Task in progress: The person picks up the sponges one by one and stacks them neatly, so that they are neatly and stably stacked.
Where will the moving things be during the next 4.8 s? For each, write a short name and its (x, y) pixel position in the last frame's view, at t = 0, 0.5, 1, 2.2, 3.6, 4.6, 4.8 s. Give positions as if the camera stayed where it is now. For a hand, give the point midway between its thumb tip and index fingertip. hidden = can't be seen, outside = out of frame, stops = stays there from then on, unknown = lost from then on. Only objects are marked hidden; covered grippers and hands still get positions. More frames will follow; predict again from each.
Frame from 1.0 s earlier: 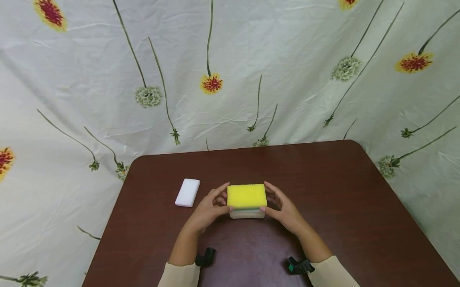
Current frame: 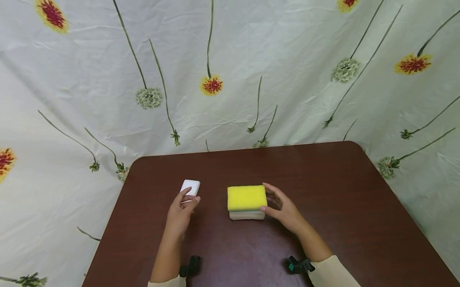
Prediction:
white rectangular sponge: (188, 193) (188, 193) (188, 193) (187, 194) (196, 187) (230, 189) (235, 190)
left hand: (187, 192) (174, 199) (172, 202) (174, 202) (181, 196) (210, 194) (214, 193)

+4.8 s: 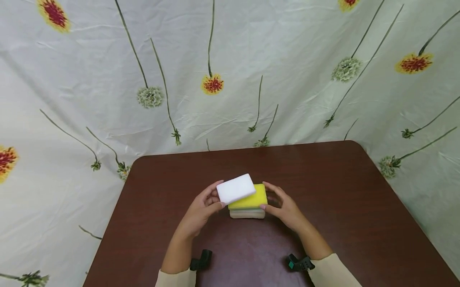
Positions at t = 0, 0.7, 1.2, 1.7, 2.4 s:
white rectangular sponge: (236, 189) (246, 193) stops
left hand: (215, 192) (224, 191) stops

